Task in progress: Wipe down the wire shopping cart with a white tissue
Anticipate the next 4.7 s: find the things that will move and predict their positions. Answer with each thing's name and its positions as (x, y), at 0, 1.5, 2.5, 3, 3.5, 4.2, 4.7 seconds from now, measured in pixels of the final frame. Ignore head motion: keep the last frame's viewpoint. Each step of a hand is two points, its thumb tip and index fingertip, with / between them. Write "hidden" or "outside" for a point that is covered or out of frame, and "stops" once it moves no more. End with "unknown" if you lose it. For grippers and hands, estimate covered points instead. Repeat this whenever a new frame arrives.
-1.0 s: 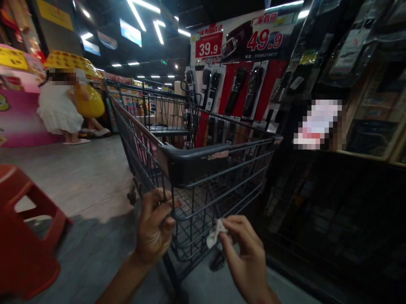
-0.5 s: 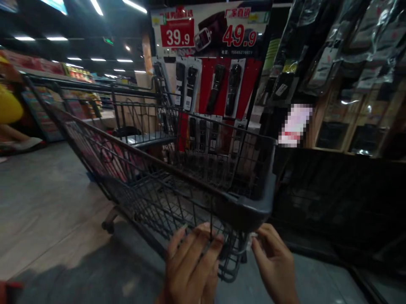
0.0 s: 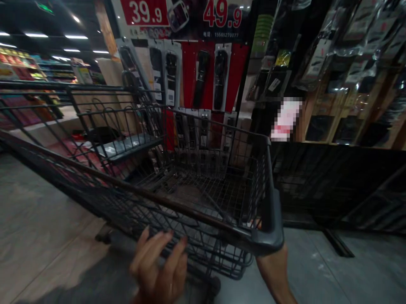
black wire shopping cart: (162, 173) (156, 175) (163, 184) (165, 189) (159, 194) (143, 219) (152, 213)
crumpled white tissue: hidden (241, 276) (233, 283) (282, 271) (246, 262) (213, 286) (229, 297)
left hand: (177, 249)/(189, 244) (197, 239)/(203, 235) (203, 240)/(209, 236) (222, 237)/(227, 226) (218, 245)/(223, 231) (204, 291)/(223, 259) (204, 282)/(218, 258)
right hand: (251, 228)/(249, 228) (242, 287)/(239, 276) outside/(230, 289) (283, 274)/(281, 272) (244, 280)/(237, 272) outside outside

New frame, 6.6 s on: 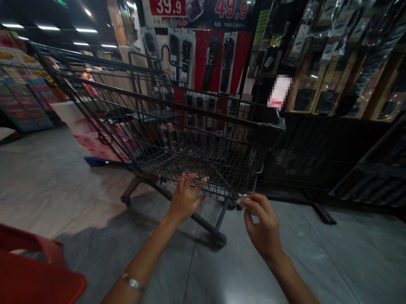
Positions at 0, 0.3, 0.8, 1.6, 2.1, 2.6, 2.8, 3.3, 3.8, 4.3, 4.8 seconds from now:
black wire shopping cart: (170, 135) (172, 137) (173, 138) (169, 149) (159, 152) (155, 152) (156, 154) (157, 153) (154, 153) stops
crumpled white tissue: (242, 202) (253, 205) (268, 210) (290, 217) (278, 214) (223, 199) (234, 201) (232, 204) (232, 209) (250, 206) (219, 208)
left hand: (204, 192)/(206, 179) (210, 190)/(209, 183) (224, 194)/(222, 187) (230, 217)/(240, 199) (202, 214)/(207, 205) (204, 210)/(206, 195) (202, 210)/(206, 197) (204, 210)/(210, 194) (200, 210)/(208, 194) stops
right hand: (252, 208)/(244, 204) (258, 209)/(253, 209) (274, 211)/(270, 212) (292, 218)/(286, 216) (276, 220)/(276, 215) (227, 212)/(217, 209) (241, 210)/(234, 211) (237, 212)/(234, 205) (237, 213)/(230, 211) (252, 210)/(249, 208) (230, 217)/(218, 210)

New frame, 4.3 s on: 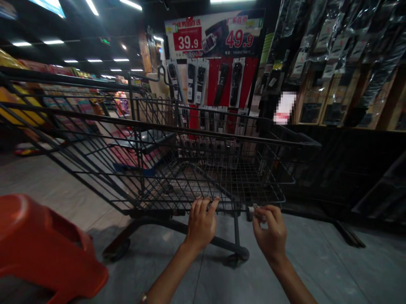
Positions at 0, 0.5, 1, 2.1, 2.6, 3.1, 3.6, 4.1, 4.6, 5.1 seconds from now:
crumpled white tissue: (256, 210) (227, 209) (243, 209) (264, 189) (231, 188) (229, 202) (227, 169) (229, 195) (221, 206) (231, 140)
left hand: (211, 213)/(218, 199) (211, 213)/(217, 199) (204, 215)/(215, 199) (202, 210)/(210, 198) (204, 211)/(211, 197) (193, 200)/(196, 183) (194, 189)/(199, 176) (195, 188)/(200, 177) (195, 189)/(200, 177) (195, 192)/(200, 178)
right hand: (258, 214)/(255, 212) (237, 218)/(226, 212) (252, 214)/(243, 213) (270, 199)/(264, 193) (236, 196)/(227, 195) (238, 206)/(229, 208) (231, 178)/(221, 175) (229, 204)/(222, 205) (228, 211)/(220, 209) (243, 147)/(234, 138)

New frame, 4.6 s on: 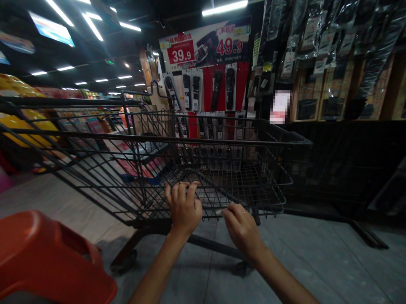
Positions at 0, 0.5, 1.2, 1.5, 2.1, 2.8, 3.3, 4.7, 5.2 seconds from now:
black wire shopping cart: (174, 165) (172, 168) (168, 168) (166, 168) (161, 170) (164, 170) (159, 169) (165, 169) (166, 169)
crumpled white tissue: (220, 212) (218, 146) (234, 184) (261, 141) (150, 149) (227, 189) (244, 155) (203, 152) (210, 180)
left hand: (193, 196)/(197, 184) (193, 199)/(198, 185) (192, 199)/(198, 185) (191, 200)/(197, 186) (191, 199)/(196, 185) (191, 200)/(197, 185) (184, 192)/(186, 171) (196, 150)/(205, 138) (197, 149)/(206, 135)
right hand: (227, 217)/(219, 215) (230, 153)/(219, 144) (243, 195)/(233, 191) (269, 148)/(262, 135) (158, 158)/(155, 156) (233, 202)/(225, 192) (256, 170)/(245, 157) (216, 161)/(205, 153) (212, 192)/(206, 188)

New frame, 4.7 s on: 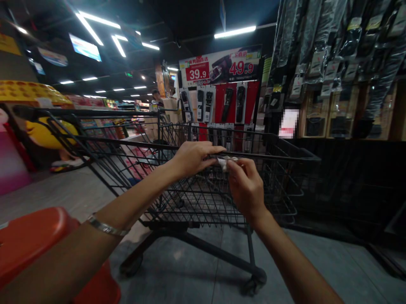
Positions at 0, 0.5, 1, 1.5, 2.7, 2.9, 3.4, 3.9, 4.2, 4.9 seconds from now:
black wire shopping cart: (189, 176) (190, 176) (189, 176) (184, 174) (174, 175) (174, 175) (174, 175) (173, 174) (173, 173) (176, 175)
crumpled white tissue: (225, 163) (227, 189) (233, 209) (227, 196) (217, 207) (210, 203) (213, 214) (220, 226) (209, 207) (214, 222)
right hand: (236, 171)/(226, 164) (229, 199)/(222, 196) (239, 217)/(234, 219) (235, 207)/(227, 201) (226, 216)/(216, 210) (220, 211)/(210, 204) (218, 221)/(212, 218) (226, 231)/(221, 233) (217, 217)/(209, 213) (217, 224)/(214, 225)

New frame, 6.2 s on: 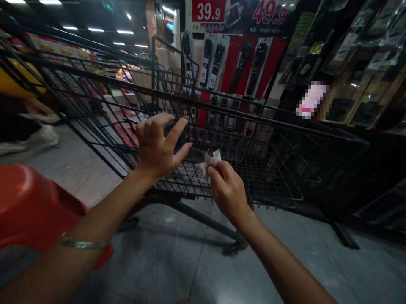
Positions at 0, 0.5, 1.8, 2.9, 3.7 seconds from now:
black wire shopping cart: (184, 142) (188, 144) (192, 145) (196, 144) (196, 143)
crumpled white tissue: (211, 161) (220, 200) (203, 170) (277, 190) (303, 189)
right hand: (214, 175)/(208, 176) (226, 203)/(221, 205) (207, 180)/(203, 184) (279, 193)/(281, 199) (304, 195)/(302, 194)

